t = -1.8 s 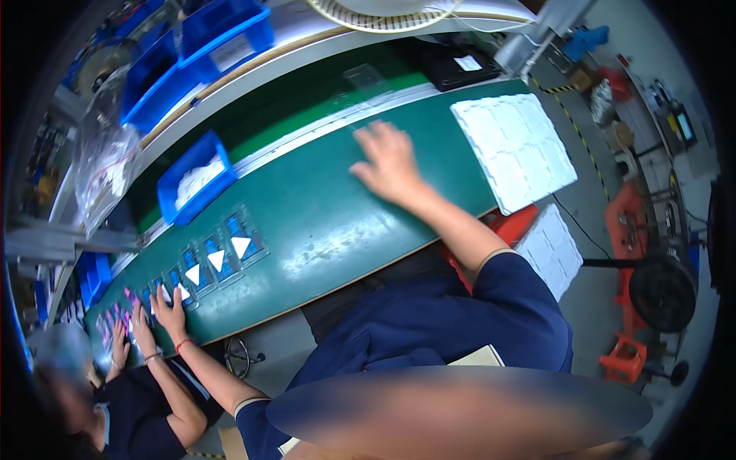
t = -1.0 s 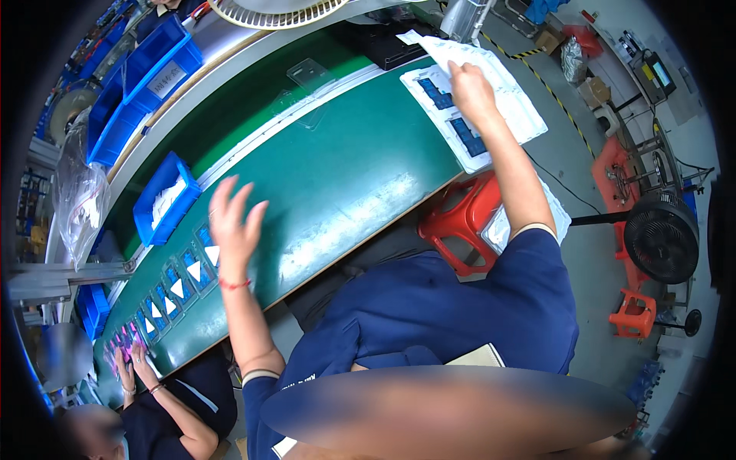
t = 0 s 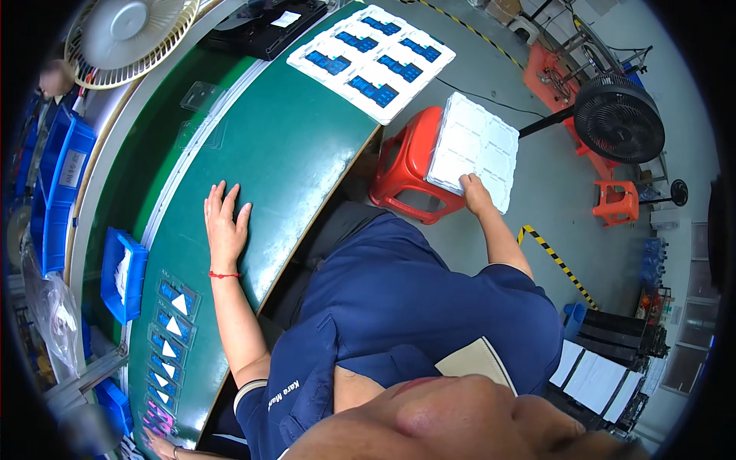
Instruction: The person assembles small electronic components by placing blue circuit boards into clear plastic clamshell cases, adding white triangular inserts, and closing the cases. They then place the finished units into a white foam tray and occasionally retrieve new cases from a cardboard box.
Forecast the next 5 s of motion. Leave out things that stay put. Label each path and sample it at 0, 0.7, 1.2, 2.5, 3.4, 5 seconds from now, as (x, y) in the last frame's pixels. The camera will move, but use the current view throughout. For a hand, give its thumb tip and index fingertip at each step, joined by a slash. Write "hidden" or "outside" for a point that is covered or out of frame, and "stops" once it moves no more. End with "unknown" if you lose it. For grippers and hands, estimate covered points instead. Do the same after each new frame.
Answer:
white foam tray: (476, 149) (382, 157) (382, 157) (382, 157) (382, 157) hidden
clear plastic case: (199, 95) (199, 95) (199, 96) (215, 162) (206, 180) hidden
clear plastic case: hidden hidden hidden (212, 167) (207, 190) hidden
clear plastic case: (214, 133) (214, 133) (214, 133) (192, 205) (201, 239) (201, 239)
left hand: (245, 204)/(235, 186) (255, 207)/(242, 189) (259, 202)/(247, 183) (230, 202)/(220, 199) (220, 194)/(222, 192) (268, 192)/(241, 188)
right hand: (467, 193)/(463, 182) (446, 122)/(450, 110) (201, 114)/(207, 87) (228, 172)/(220, 141) (224, 191)/(209, 161) (255, 155)/(249, 131)

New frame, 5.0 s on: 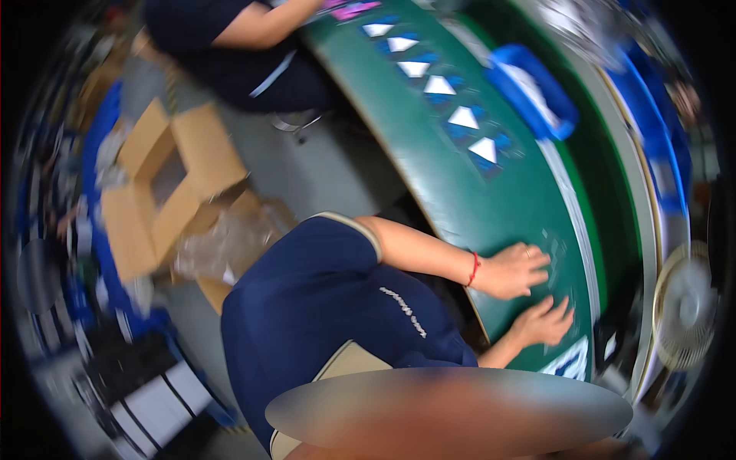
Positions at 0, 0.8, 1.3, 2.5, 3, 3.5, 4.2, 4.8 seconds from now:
large clear plastic bag: (224, 245) (216, 258) (234, 254) (228, 257) (233, 258) (235, 258) (243, 247) (248, 244)
left hand: (524, 295)/(542, 277) (227, 237)/(228, 238) (242, 220)/(235, 222) (253, 232)/(237, 233) (282, 252)/(283, 251) (260, 224)/(245, 228) (231, 237)/(220, 236) (229, 233)/(219, 232)
right hand: (552, 295)/(568, 297) (423, 213)/(442, 181) (417, 206)/(430, 172) (432, 209)/(440, 178) (447, 203)/(453, 174) (447, 199)/(453, 169) (444, 214)/(447, 184) (439, 213)/(444, 180)

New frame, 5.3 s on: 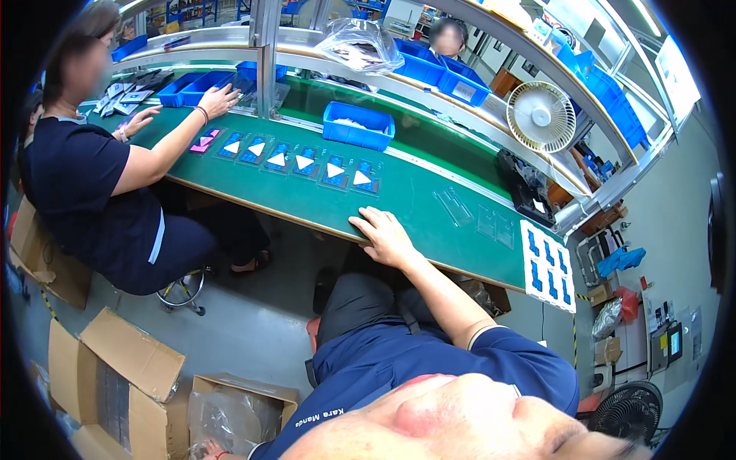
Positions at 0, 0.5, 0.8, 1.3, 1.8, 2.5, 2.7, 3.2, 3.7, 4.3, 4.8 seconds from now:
clear plastic case: (453, 206) (453, 206) (453, 206) (453, 206) (453, 206) (453, 206) (453, 206) (451, 205) (477, 219) stops
clear plastic case: hidden hidden hidden hidden hidden hidden hidden hidden (354, 215) (435, 200) (436, 202)
clear plastic case: hidden hidden hidden hidden hidden hidden hidden hidden (342, 195) (413, 179) (405, 179)
large clear plastic bag: (230, 423) (231, 428) (227, 428) (227, 423) (219, 415) (217, 416) (225, 407) (235, 425) stops
left hand: (208, 430)/(199, 436) (210, 437)/(202, 442) (216, 430)/(209, 435) (199, 400)/(190, 402) (198, 394)/(190, 395) (219, 419)/(214, 423) (218, 423)/(213, 426) (219, 417)/(214, 418) (353, 234)/(342, 233) (424, 210)/(421, 210) (417, 207)/(416, 208)
right hand: (367, 246)/(353, 218) (368, 245)/(352, 217) (378, 242)/(361, 216) (361, 238)/(345, 214) (360, 245)/(347, 219) (362, 245)/(348, 217) (357, 248)/(347, 220) (428, 214)/(438, 194) (429, 211)/(443, 188) (428, 200)/(437, 180) (433, 201)/(441, 180)

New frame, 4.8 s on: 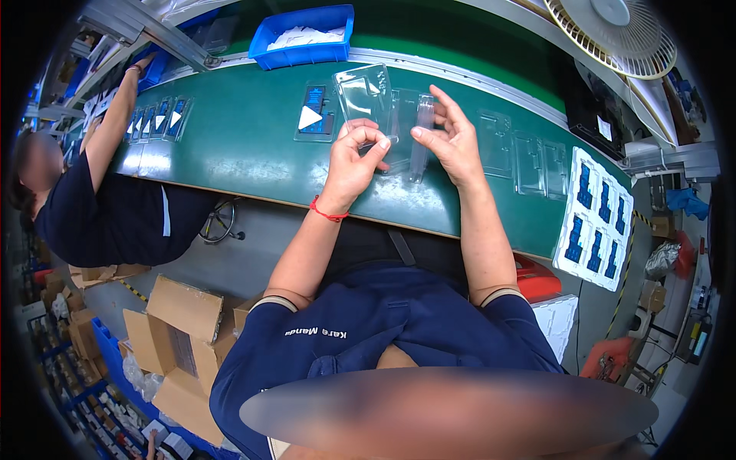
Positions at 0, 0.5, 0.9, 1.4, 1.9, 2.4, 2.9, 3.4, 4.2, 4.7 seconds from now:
clear plastic case: (414, 135) (453, 132) (455, 138) stops
clear plastic case: (365, 101) (353, 118) (336, 171) (208, 364) hidden hidden hidden hidden hidden hidden
clear plastic case: hidden hidden hidden hidden hidden hidden hidden hidden (435, 120) (400, 122)
clear plastic case: hidden hidden hidden hidden hidden hidden hidden hidden (429, 116) (393, 122)
large clear plastic bag: (258, 357) (258, 357) (258, 357) (258, 357) (278, 337) (277, 338) (275, 343) (268, 346) hidden hidden
left hand: (387, 141)/(387, 142) (365, 157)/(368, 160) (351, 201)/(294, 169) (217, 375)/(210, 373) (258, 361)/(253, 358) (272, 351)/(264, 361) (276, 362)/(254, 369) (251, 348)/(244, 343) (420, 121)/(421, 122) (375, 127)/(379, 132)
right hand: (410, 131)/(431, 88) (398, 134)/(432, 88) (338, 170)/(350, 124) (314, 175)/(308, 160) (323, 175)/(318, 169) (323, 180)/(320, 178) (315, 188)/(312, 185) (366, 191)/(365, 189) (422, 134)/(438, 109) (386, 145)/(407, 105)

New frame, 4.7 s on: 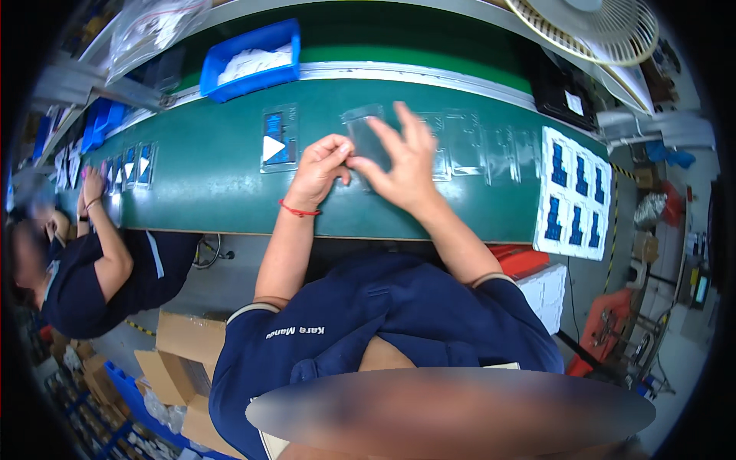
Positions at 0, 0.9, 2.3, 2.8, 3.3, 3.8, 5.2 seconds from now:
clear plastic case: (368, 136) (383, 137) (363, 142) stops
clear plastic case: (361, 138) (347, 145) (332, 149) stops
left hand: (344, 145)/(350, 149) (325, 141)/(327, 145) (296, 139)/(293, 135) (298, 140)/(295, 136) (299, 140)/(298, 138) (295, 140)/(294, 140) (311, 146)/(309, 144)
right hand: (357, 163)/(373, 121) (358, 141)/(370, 110) (572, 206)/(578, 215) (572, 202)/(582, 215) (534, 198)/(554, 208) (587, 171)/(599, 185) (543, 146)/(565, 156)

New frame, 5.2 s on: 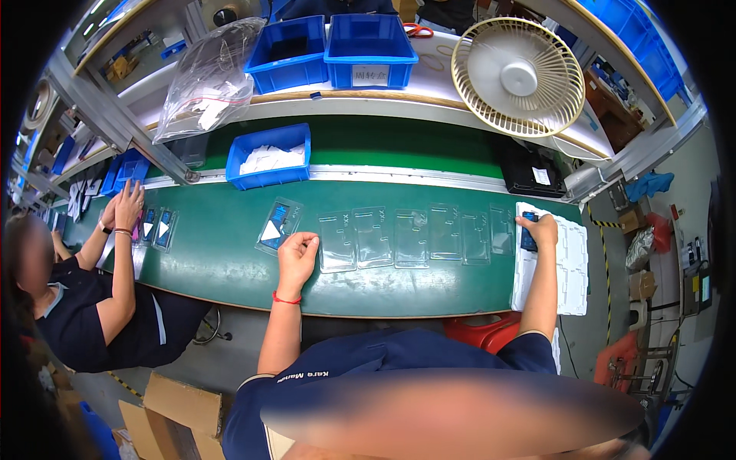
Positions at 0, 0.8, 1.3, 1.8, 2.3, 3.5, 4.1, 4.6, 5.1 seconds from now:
blue circuit board: hidden hidden (358, 260) (331, 243) stops
blue circuit board: hidden hidden hidden hidden hidden hidden (472, 229) (467, 246) (467, 246)
blue circuit board: (529, 231) (503, 228) (323, 270) (296, 281) (312, 272) (358, 254) (379, 250) (409, 246) (495, 228)
left hand: (315, 238)/(314, 237) (354, 258)/(353, 237) (359, 277)/(362, 259) (334, 290)/(331, 265) (346, 282)/(347, 259) (383, 267)/(377, 238) (399, 265)/(383, 230) (420, 265)/(404, 226) (391, 252)/(383, 216)
right hand: (519, 221)/(540, 225) (497, 211)/(506, 202) (355, 256)/(351, 241) (332, 241)/(338, 224) (377, 228)/(380, 209) (445, 223)/(449, 202) (470, 228)/(485, 203) (412, 257)/(416, 243) (490, 233)/(500, 224)

